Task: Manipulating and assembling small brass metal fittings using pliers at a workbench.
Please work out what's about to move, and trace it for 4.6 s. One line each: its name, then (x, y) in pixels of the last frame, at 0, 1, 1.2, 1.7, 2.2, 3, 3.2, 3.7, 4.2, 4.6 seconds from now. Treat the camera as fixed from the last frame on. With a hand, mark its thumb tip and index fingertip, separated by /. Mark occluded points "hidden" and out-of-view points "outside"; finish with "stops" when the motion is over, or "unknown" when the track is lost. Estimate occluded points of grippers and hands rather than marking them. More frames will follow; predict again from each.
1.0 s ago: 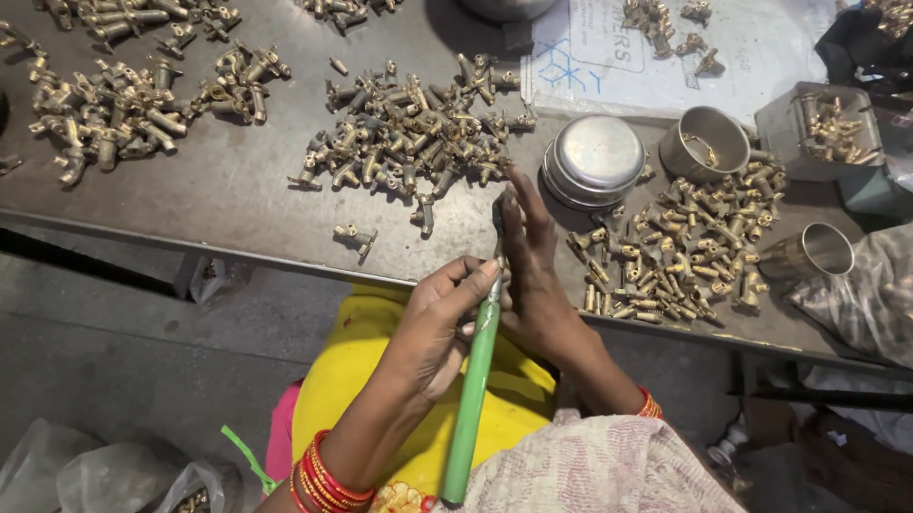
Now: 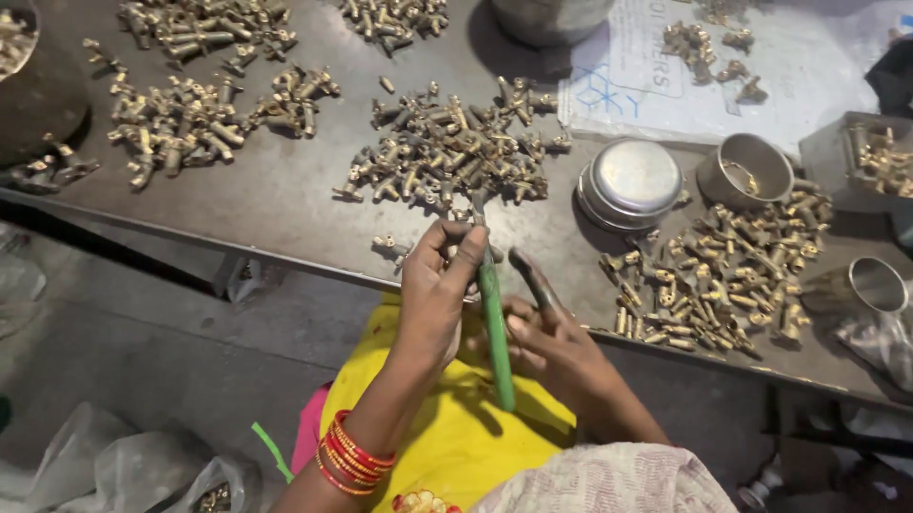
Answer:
green-handled metal tool: (492, 306) (487, 293) (499, 280) (518, 262) (517, 284) (517, 275) (519, 279) (560, 295) (587, 250) (511, 267)
small brass fitting: hidden (421, 234) (446, 234) (462, 215) (457, 218) (440, 212) (461, 232) hidden hidden hidden
left hand: (481, 235)/(484, 241) (381, 198)/(418, 191) (418, 201)/(445, 199) (444, 204)/(461, 173) (452, 218)/(451, 180) (431, 214)/(426, 170) (456, 231)/(459, 203) (440, 241)/(448, 221) (401, 179)/(378, 163) (394, 196)/(391, 194)
right hand: (513, 325)/(516, 263) (513, 330)/(554, 243) (525, 318)/(571, 234) (554, 297)/(591, 222) (556, 301)/(538, 325) (546, 317)/(586, 232) (545, 318)/(580, 235) (605, 317)/(604, 245) (607, 284)/(655, 219) (539, 300)/(573, 226)

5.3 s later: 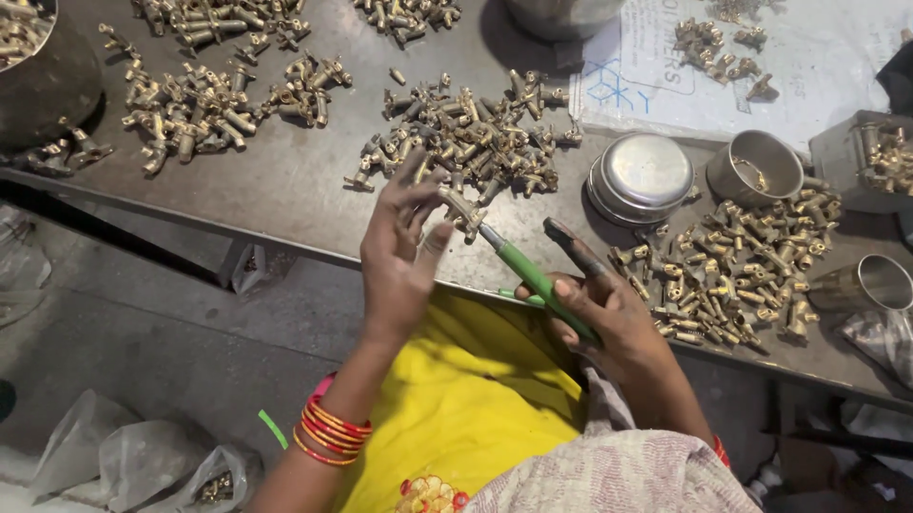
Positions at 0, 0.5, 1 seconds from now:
green-handled metal tool: (525, 271) (511, 284) (520, 278)
left hand: (464, 226)/(448, 197) (447, 217)/(452, 191) (425, 248)/(431, 222)
right hand: (565, 287)/(555, 233) (536, 307)/(550, 238) (543, 314)/(581, 239)

